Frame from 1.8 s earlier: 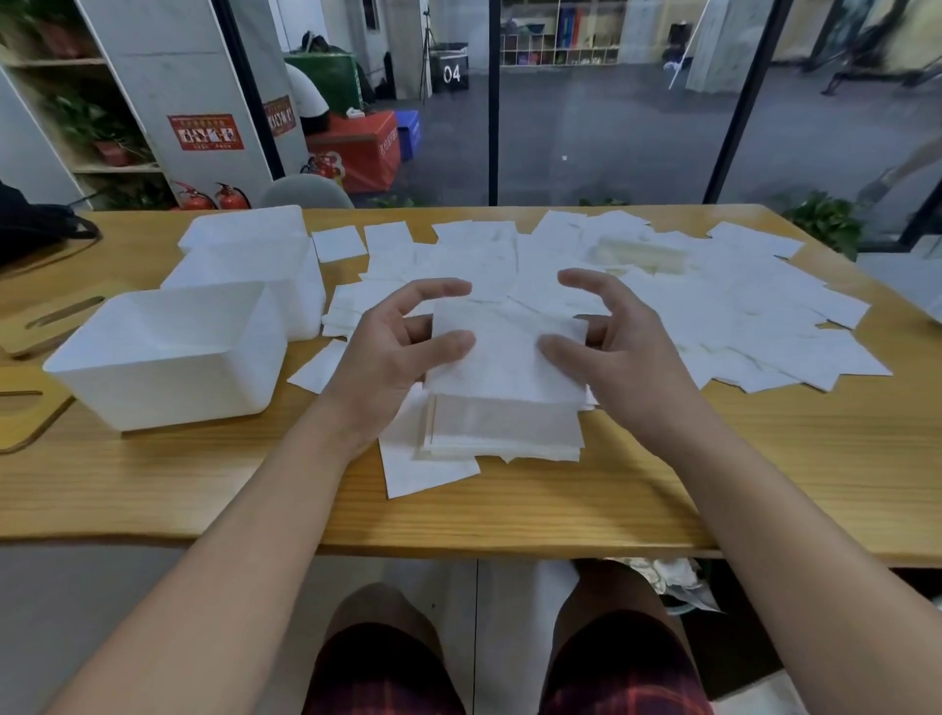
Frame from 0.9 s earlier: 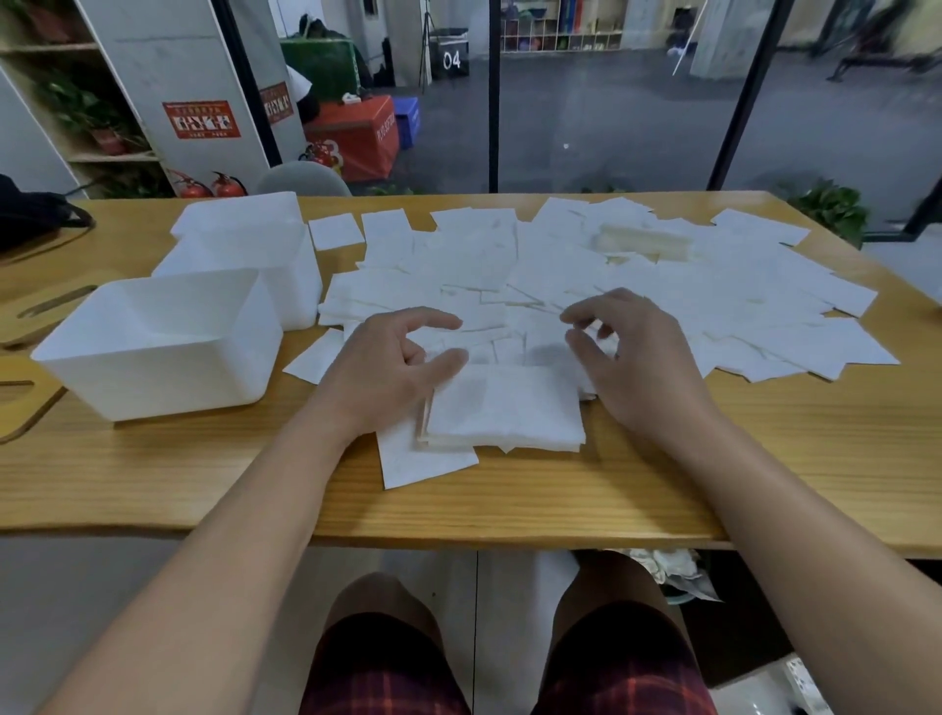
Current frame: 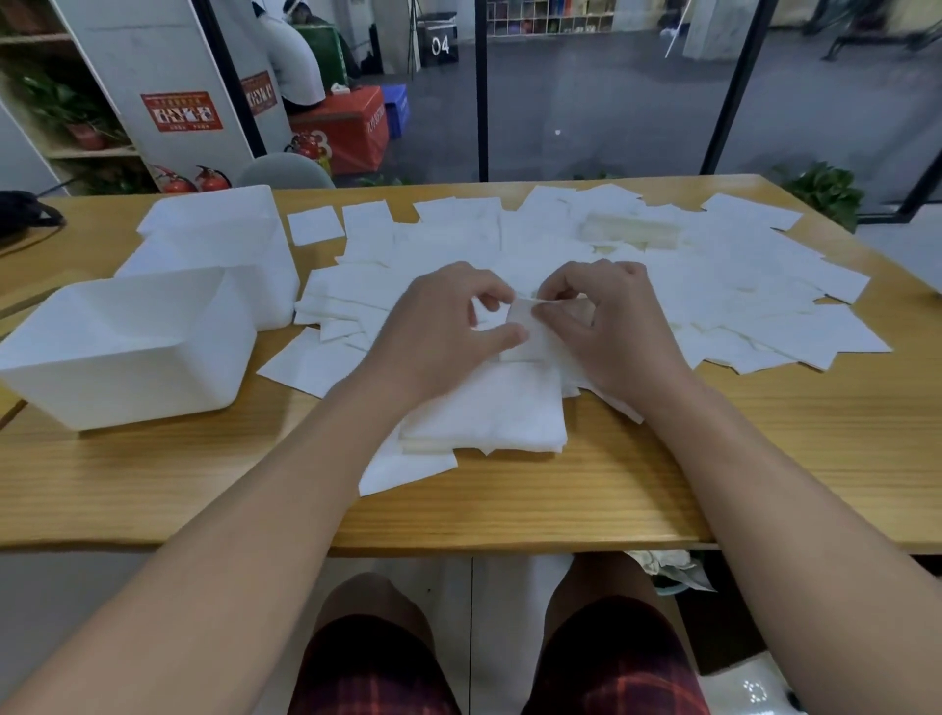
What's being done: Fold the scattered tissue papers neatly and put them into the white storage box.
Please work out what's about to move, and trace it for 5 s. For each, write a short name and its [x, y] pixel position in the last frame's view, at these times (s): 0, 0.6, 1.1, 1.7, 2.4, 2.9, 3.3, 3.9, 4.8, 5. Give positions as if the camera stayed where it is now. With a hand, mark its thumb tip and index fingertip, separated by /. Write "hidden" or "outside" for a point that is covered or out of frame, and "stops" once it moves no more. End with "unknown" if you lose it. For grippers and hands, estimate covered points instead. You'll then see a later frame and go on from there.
white tissue sheet: [539, 327] [508, 315] [486, 398] [475, 400] hidden hidden hidden hidden hidden hidden
white tissue sheet: [400, 464] [400, 464] [400, 464] [386, 454] [413, 368] [477, 378] [478, 404] [472, 406] [472, 406] hidden
white tissue sheet: [306, 364] [306, 364] [306, 364] [306, 364] hidden hidden hidden [389, 394] [343, 355] [424, 417]
left hand: [525, 324]/[516, 304] [450, 282]/[454, 301] [433, 361]/[436, 335] [394, 400]/[400, 395] [376, 320]/[383, 323] [446, 327]/[449, 299] [424, 361]/[425, 341] [371, 360]/[425, 350] [336, 292]/[341, 246] [457, 366]/[443, 238]
right hand: [541, 303]/[545, 307] [575, 277]/[569, 281] [541, 372]/[521, 341] [497, 401]/[499, 376] [462, 353]/[465, 366] [509, 343]/[478, 342] [525, 375]/[526, 351] [517, 389]/[524, 367] [486, 357]/[496, 325] [463, 318]/[461, 298]

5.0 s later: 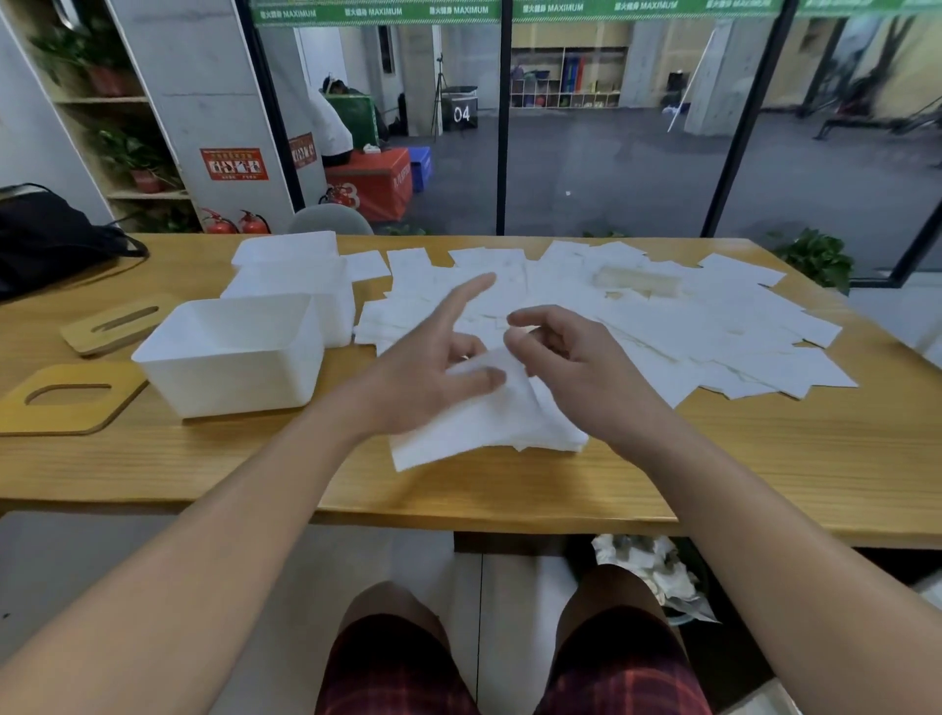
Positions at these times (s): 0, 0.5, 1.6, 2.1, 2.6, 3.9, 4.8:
stack of folded white tissues: [542, 433] [542, 433] [517, 412] [510, 433] [510, 437] [472, 412] [186, 288]
white tissue sheet: [471, 416] [519, 405] hidden hidden hidden hidden hidden
left hand: [506, 370]/[498, 276] [480, 373]/[481, 346] [504, 405]/[492, 353] [479, 446]/[437, 338] [483, 451]/[455, 354] [430, 411]/[393, 343] [143, 289]/[161, 283]
right hand: [513, 333]/[509, 321] [560, 375]/[562, 360] [542, 409]/[557, 369] [538, 425]/[551, 371] [553, 367]/[558, 362] [515, 391]/[529, 360] [267, 298]/[267, 281]

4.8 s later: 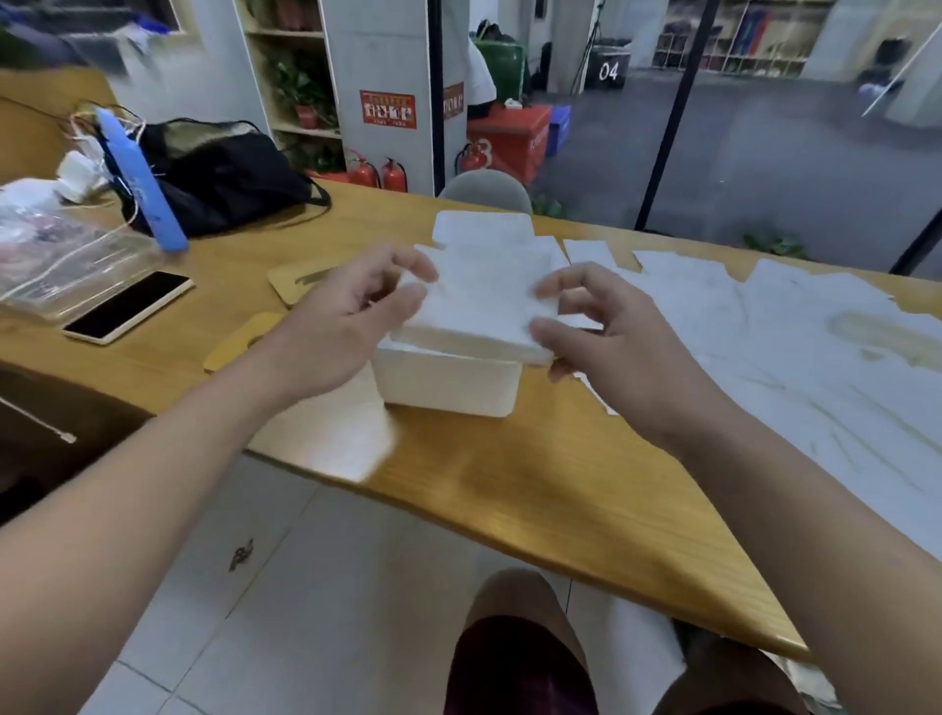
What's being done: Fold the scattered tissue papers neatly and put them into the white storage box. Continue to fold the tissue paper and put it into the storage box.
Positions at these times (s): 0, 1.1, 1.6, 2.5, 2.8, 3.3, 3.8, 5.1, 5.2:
stack of folded white tissues: [478, 305] [499, 344] [505, 352] [532, 361] stops
white tissue sheet: hidden [730, 485] [730, 485] [730, 485] [730, 485] [744, 493] [781, 534] [842, 541] [842, 541]
left hand: [416, 288]/[430, 282] [476, 336]/[472, 324] [482, 350]/[464, 358] [607, 316]/[619, 308] [716, 390]/[717, 383] [730, 466]/[741, 466] [745, 540]/[750, 539] [756, 454]/[771, 431] [742, 423]/[761, 420]
right hand: [539, 321]/[539, 300] [533, 340]/[532, 322] [530, 346]/[542, 331] [619, 318]/[617, 303] [751, 406]/[755, 399] [782, 522]/[777, 523] [823, 547]/[820, 542] [801, 441]/[797, 445] [798, 446]/[794, 449]

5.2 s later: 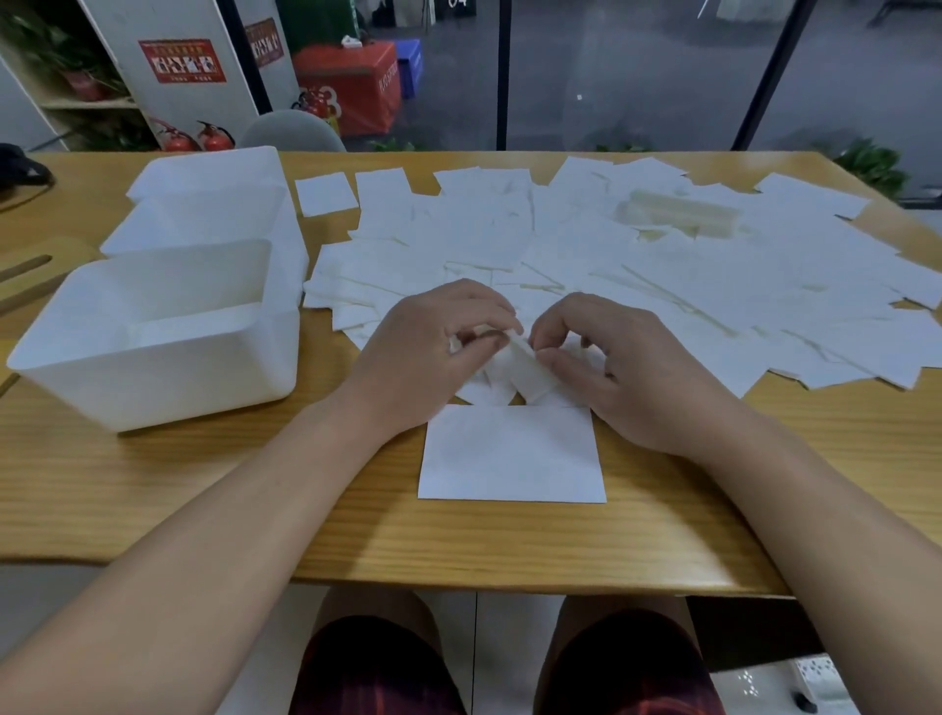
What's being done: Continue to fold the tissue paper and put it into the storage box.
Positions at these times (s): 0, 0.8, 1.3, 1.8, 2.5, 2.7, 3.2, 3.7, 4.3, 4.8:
white tissue sheet: [515, 361] [502, 373] [526, 429] [515, 454] [510, 455] [510, 455] [510, 455] [510, 455] hidden hidden
white tissue sheet: hidden hidden hidden hidden [502, 380] [497, 375] [517, 305] [519, 370] [514, 458] [515, 460]
left hand: [497, 340]/[516, 331] [482, 345]/[503, 324] [466, 376]/[477, 369] [475, 389]/[459, 401] [499, 374]/[510, 360] [498, 365]/[506, 350] [466, 312]/[464, 303] [474, 324]/[471, 303] [468, 413]/[491, 386] [483, 390]/[486, 386]
right hand: [549, 351]/[545, 355] [536, 353]/[516, 313] [552, 377]/[549, 369] [546, 414]/[554, 406] [537, 367]/[534, 380] [536, 354]/[535, 371] [538, 363]/[538, 332] [558, 338]/[536, 322] [551, 416]/[545, 390] [527, 368]/[527, 373]

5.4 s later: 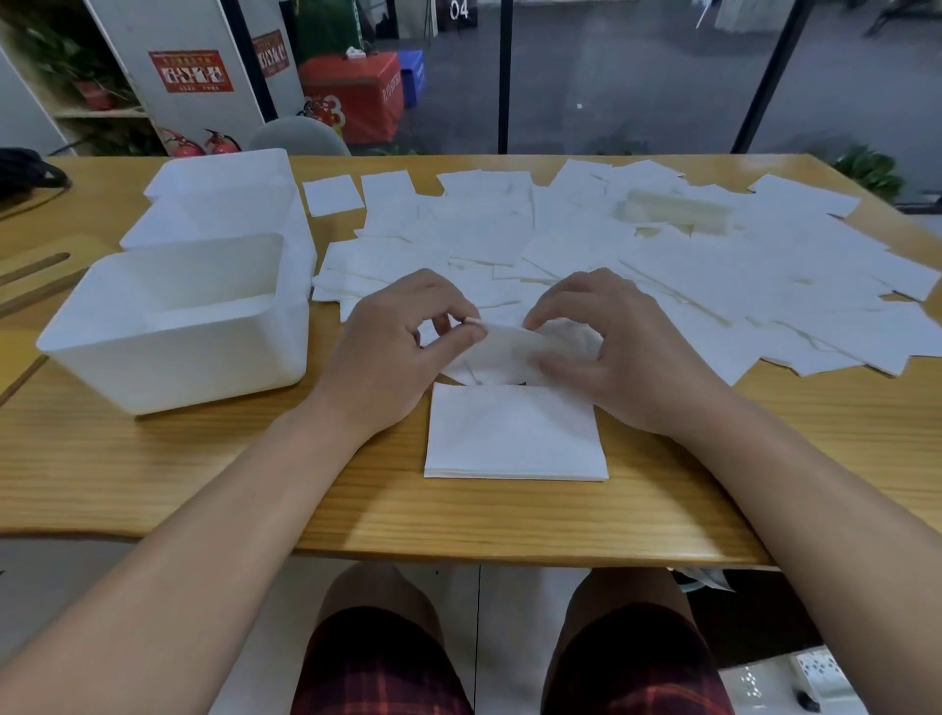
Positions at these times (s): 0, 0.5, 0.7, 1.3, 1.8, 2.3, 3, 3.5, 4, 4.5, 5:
white tissue sheet: [512, 352] [513, 342] [511, 348] [521, 350] [514, 354] [519, 432] [513, 431] [513, 431] [513, 431] [513, 431] hidden
white tissue sheet: hidden hidden hidden hidden hidden hidden [506, 340] [516, 341] [529, 340] [532, 343] [515, 432]
left hand: [476, 328]/[473, 332] [472, 347]/[486, 302] [450, 322]/[480, 295] [474, 305]/[485, 314] [459, 302]/[469, 297] [471, 386]/[489, 365] [476, 322]/[474, 316] [492, 306]/[481, 324] [499, 330]/[498, 336] [477, 318]/[479, 317] [466, 385]/[493, 340]
right hand: [534, 354]/[532, 333] [569, 321]/[562, 317] [536, 344]/[534, 326] [563, 308]/[550, 301] [578, 304]/[562, 292] [565, 397]/[535, 379] [552, 364]/[546, 364] [558, 337]/[548, 334] [556, 320]/[553, 318] [575, 297]/[568, 292] [550, 397]/[544, 378]

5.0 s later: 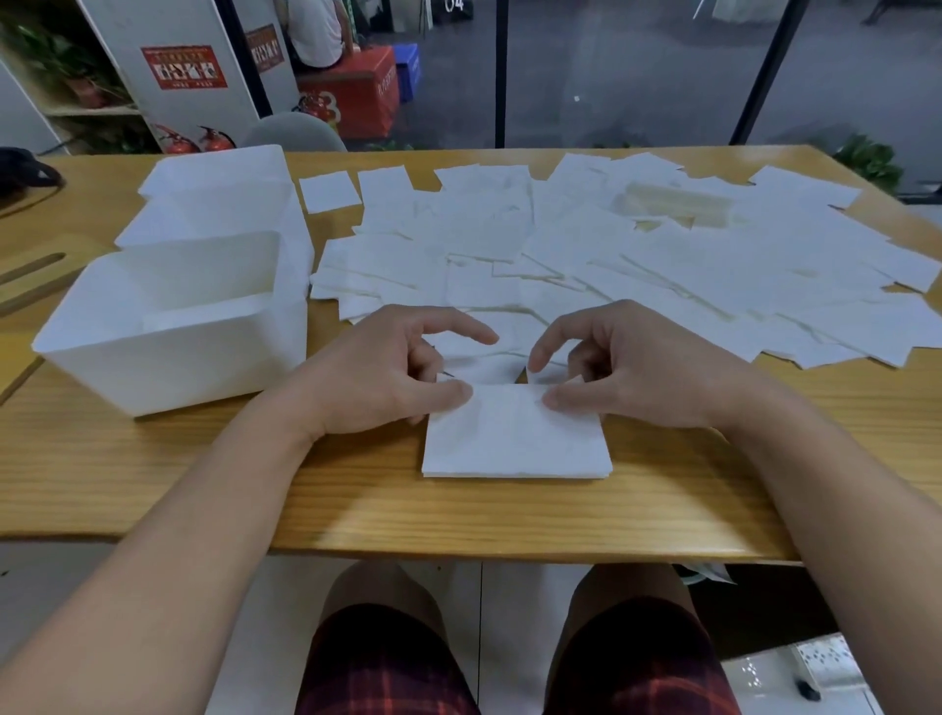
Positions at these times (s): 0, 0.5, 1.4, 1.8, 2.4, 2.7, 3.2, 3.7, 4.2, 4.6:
white tissue sheet: [497, 336] [503, 335] [500, 299] [500, 332] [524, 408] [522, 428] [521, 434] stops
white tissue sheet: hidden hidden [491, 365] [491, 365] [491, 365] [491, 365] [491, 365] [494, 368] [500, 329] [508, 345]
left hand: [468, 382]/[494, 336] [476, 344]/[474, 349] [474, 320]/[480, 305] [476, 328]/[482, 323] [481, 350]/[494, 341] [474, 367]/[494, 344] [470, 387]/[486, 366] [471, 355]/[473, 362] [451, 311]/[464, 325] [486, 328]/[500, 303]
right hand: [552, 393]/[546, 374] [546, 372]/[557, 371] [564, 310]/[553, 311] [536, 342]/[530, 302] [552, 355]/[544, 345] [546, 371]/[548, 361] [539, 387]/[549, 384] [540, 377]/[541, 383] [546, 327]/[539, 327] [546, 323]/[532, 339]

